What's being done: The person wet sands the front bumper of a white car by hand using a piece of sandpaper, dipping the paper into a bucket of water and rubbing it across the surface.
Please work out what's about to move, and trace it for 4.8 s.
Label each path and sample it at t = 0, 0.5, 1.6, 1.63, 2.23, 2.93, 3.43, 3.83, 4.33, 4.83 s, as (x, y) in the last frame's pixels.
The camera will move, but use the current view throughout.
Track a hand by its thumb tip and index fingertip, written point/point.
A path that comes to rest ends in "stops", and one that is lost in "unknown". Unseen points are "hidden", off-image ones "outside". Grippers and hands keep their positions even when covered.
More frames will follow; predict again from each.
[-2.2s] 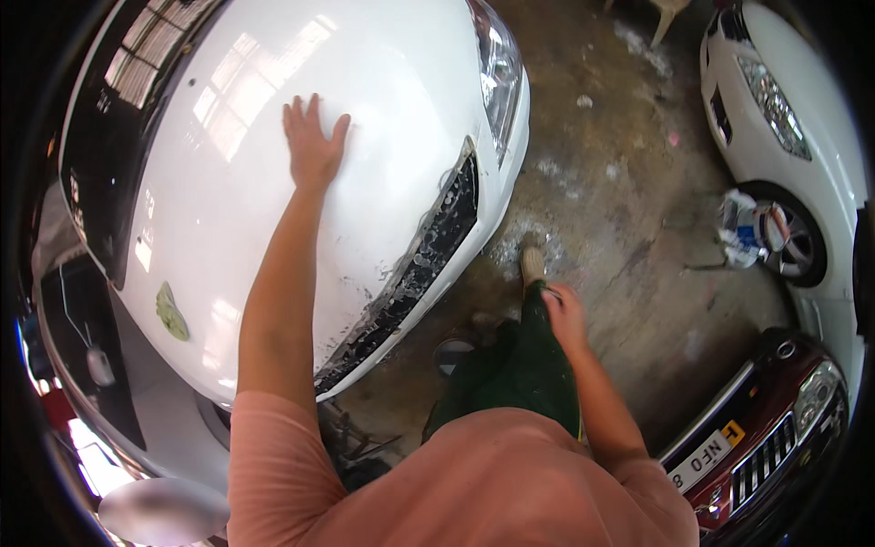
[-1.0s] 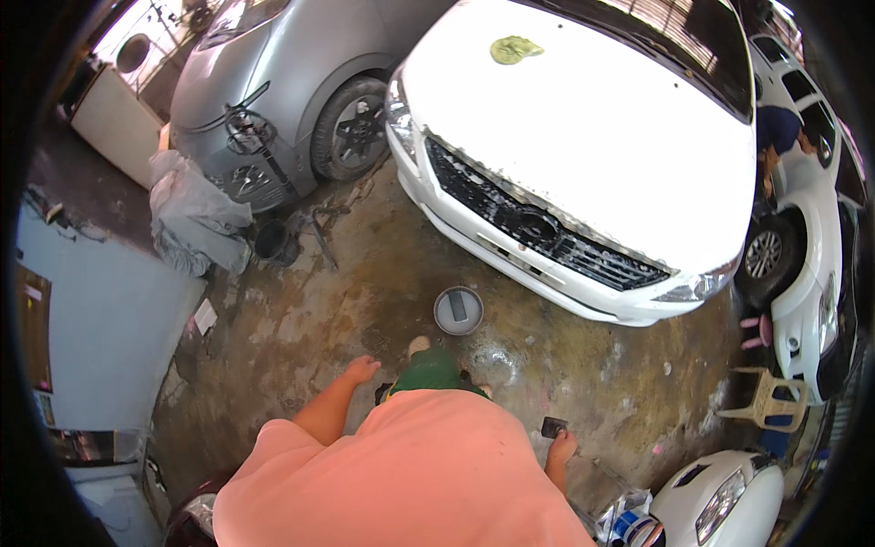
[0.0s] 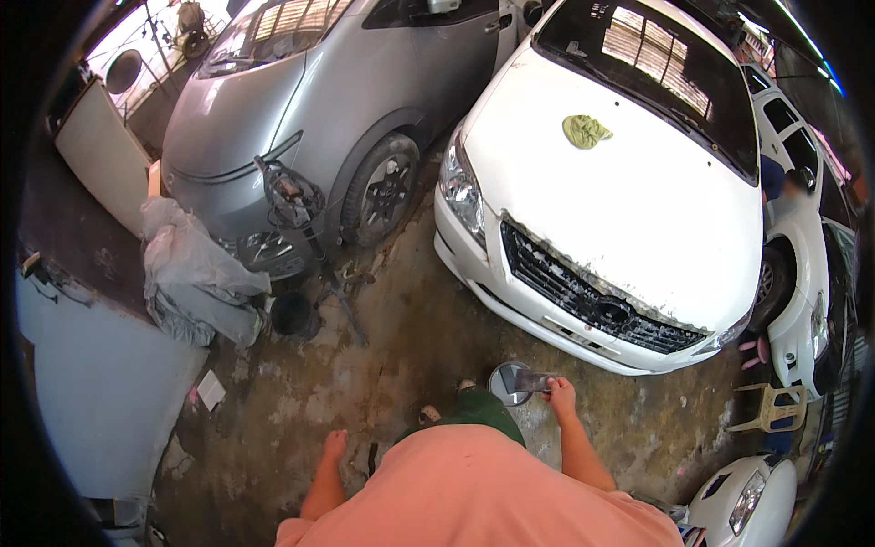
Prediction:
gray worn sandpaper sheet: (537, 382) (526, 275) (613, 127) (613, 127) (613, 127) hidden hidden hidden hidden hidden
black sandpaper piece: hidden hidden hidden hidden hidden hidden hidden (514, 390) (520, 369) (522, 365)
left hand: (345, 429)/(343, 433) (365, 433)/(360, 433) (384, 295)/(377, 294) (392, 292)/(386, 292) (486, 350)/(482, 347) (513, 375)/(515, 369) (512, 363)/(518, 355) (511, 369)/(517, 362) (516, 365)/(514, 362) (517, 357)/(518, 358)
right hand: (550, 379)/(548, 385) (545, 266)/(544, 273) (483, 476)/(483, 478) (483, 475)/(483, 477) (507, 450)/(508, 453) (510, 383)/(511, 385) (491, 393)/(489, 395) (512, 387)/(514, 381) (520, 376)/(521, 370) (525, 372)/(522, 372)

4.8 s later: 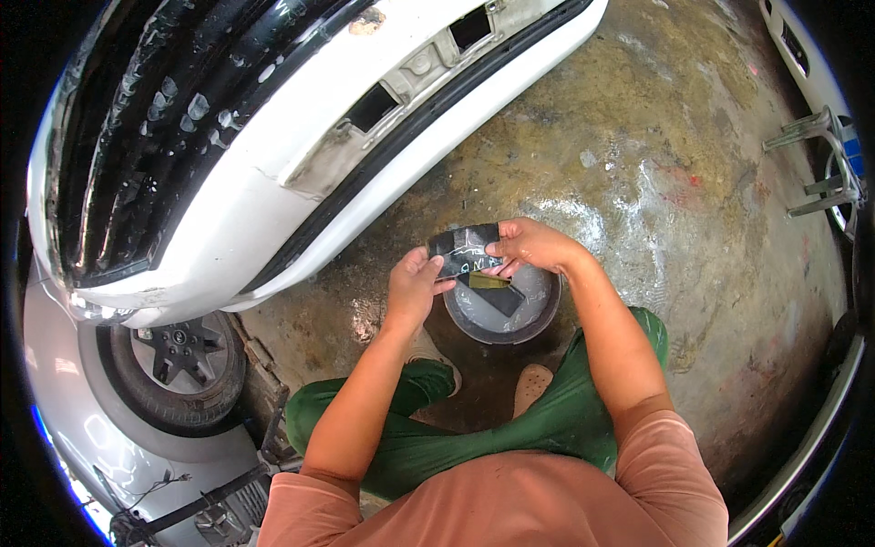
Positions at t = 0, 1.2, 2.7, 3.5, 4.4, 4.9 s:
black sandpaper piece: (465, 250) (457, 237) (493, 285) (480, 240) (458, 237) (466, 239)
left hand: (438, 256)/(445, 253) (440, 257)/(442, 250) (495, 312)/(485, 280) (453, 257)/(448, 245) (444, 237)/(443, 233) (452, 240)/(454, 243)
right hand: (485, 249)/(484, 254) (504, 270)/(505, 268) (493, 247)/(500, 249) (493, 232)/(497, 230) (463, 234)/(474, 236) (465, 228)/(480, 233)

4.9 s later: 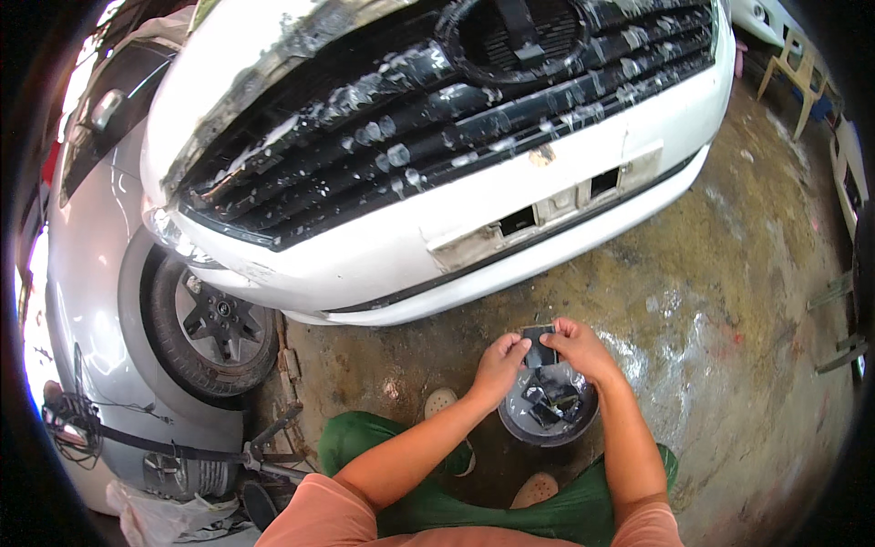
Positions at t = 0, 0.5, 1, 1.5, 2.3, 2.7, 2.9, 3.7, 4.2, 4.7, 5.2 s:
black sandpaper piece: (539, 346) (539, 336) (542, 333) hidden hidden (211, 238) (194, 139) (238, 97) (213, 113) (193, 136) (257, 68)
round gray water bucket: (547, 399) (547, 399) (547, 399) (547, 399) (544, 389) (542, 385) (547, 382) (560, 386) (559, 388) (552, 386) (551, 386)
left hand: (527, 343)/(527, 346) (536, 348)/(527, 340) (536, 343)/(532, 333) (543, 375)/(537, 378) (454, 368)/(454, 356) (228, 238)/(225, 230) (212, 134)/(211, 127) (246, 98)/(236, 96) (240, 102)/(233, 101) (218, 128)/(209, 126) (284, 60)/(271, 62)
right hand: (543, 337)/(552, 344) (537, 334)/(549, 343) (539, 332)/(548, 336) (576, 326)/(571, 314) (554, 322)/(563, 313) (551, 328)/(568, 323) (569, 327)/(588, 324) (583, 334)/(594, 342) (581, 333)/(591, 337) stops

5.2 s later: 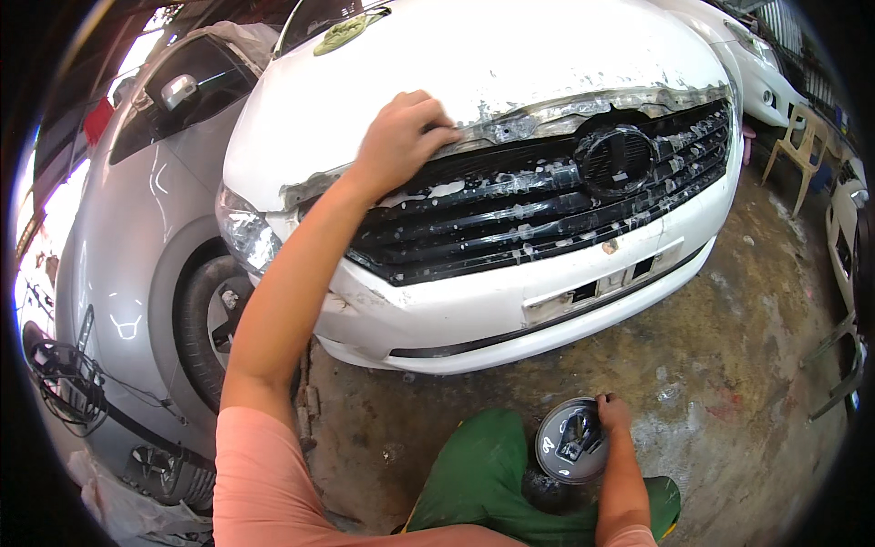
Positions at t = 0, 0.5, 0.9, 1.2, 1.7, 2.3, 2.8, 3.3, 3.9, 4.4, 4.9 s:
black sandpaper piece: (435, 127) (541, 91) (528, 91) (514, 99) (542, 89) (605, 79) (595, 62) (587, 72) (557, 85) (525, 97) (493, 107)
left hand: (461, 132)/(447, 128) (547, 101)/(532, 95) (546, 101)/(532, 92) (534, 105)/(516, 95) (564, 98)/(550, 86) (610, 87)/(597, 77) (607, 83)/(592, 64) (596, 88)/(581, 68) (570, 97)/(551, 81) (545, 102)/(531, 90) (516, 111)/(503, 104)

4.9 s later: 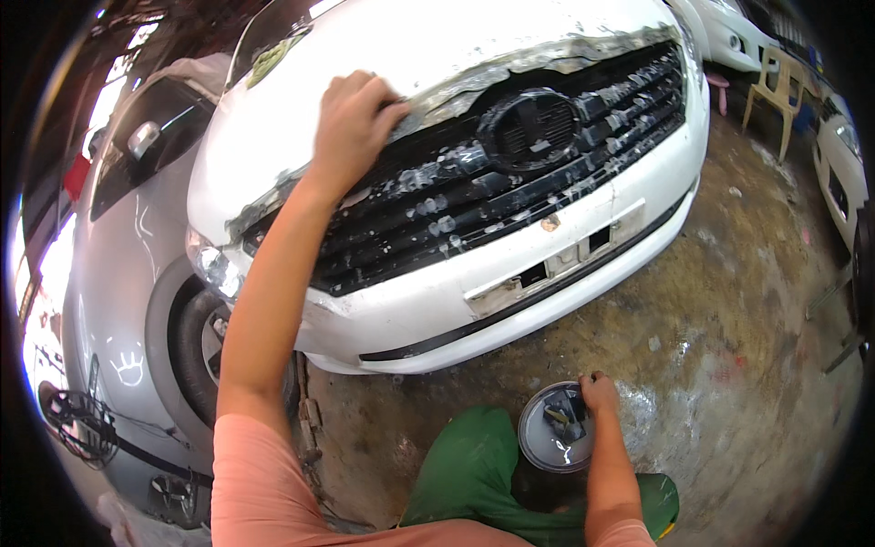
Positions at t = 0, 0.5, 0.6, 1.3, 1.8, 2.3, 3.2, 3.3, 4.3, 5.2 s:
black sandpaper piece: (391, 104) (351, 138) (316, 162) hidden hidden (556, 405) (566, 374) (566, 376) (269, 186) (270, 185)
round gray water bucket: (558, 427) (567, 429) (566, 428) (616, 423) (558, 413) (547, 415) (547, 415) (547, 415) (557, 414) (553, 411)
left hand: (416, 102)/(401, 98) (361, 139)/(347, 134) (324, 161)/(311, 157) (576, 418)/(579, 408) (550, 439)/(553, 437) (561, 393)/(559, 391) (560, 381)/(558, 375) (559, 381)/(557, 374) (565, 374)/(563, 368) (556, 379)/(554, 373)
right hand: (585, 376)/(596, 378) (591, 376)/(604, 376) (590, 375)/(603, 376) (636, 388)/(628, 404) (588, 364)/(598, 373) (595, 366)/(591, 376) (564, 371)/(570, 377) (566, 372)/(572, 379) (270, 201)/(273, 182) (272, 195)/(271, 180)

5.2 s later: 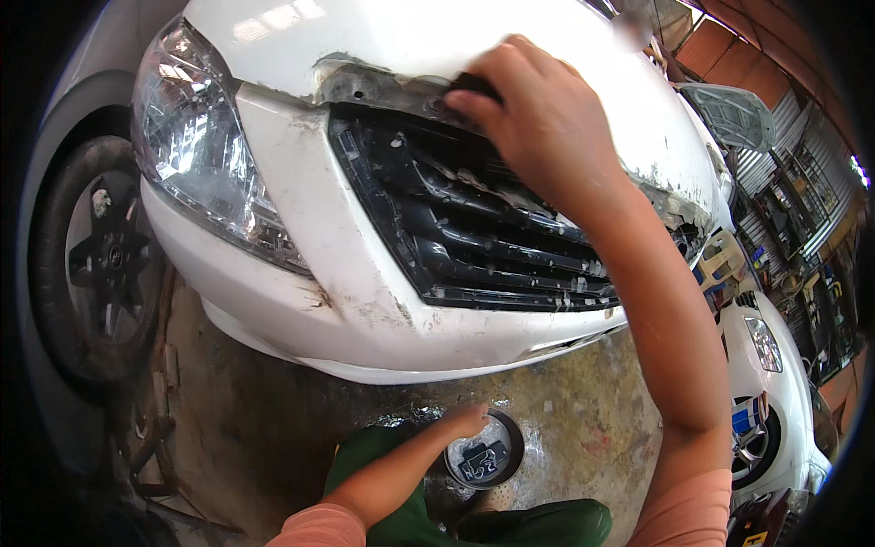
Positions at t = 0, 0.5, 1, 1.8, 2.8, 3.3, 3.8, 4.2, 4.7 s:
black sandpaper piece: (473, 88) (425, 74) (447, 72) (377, 33) (430, 68) (434, 76) (567, 124) (587, 135) (624, 168)
right hand: (456, 100)/(486, 85) (404, 84)/(436, 64) (421, 84)/(451, 64) (361, 56)/(390, 39) (409, 83)/(441, 58) (419, 87)/(449, 69) (543, 134)/(575, 116) (556, 140)/(590, 119) (592, 166)/(627, 155)

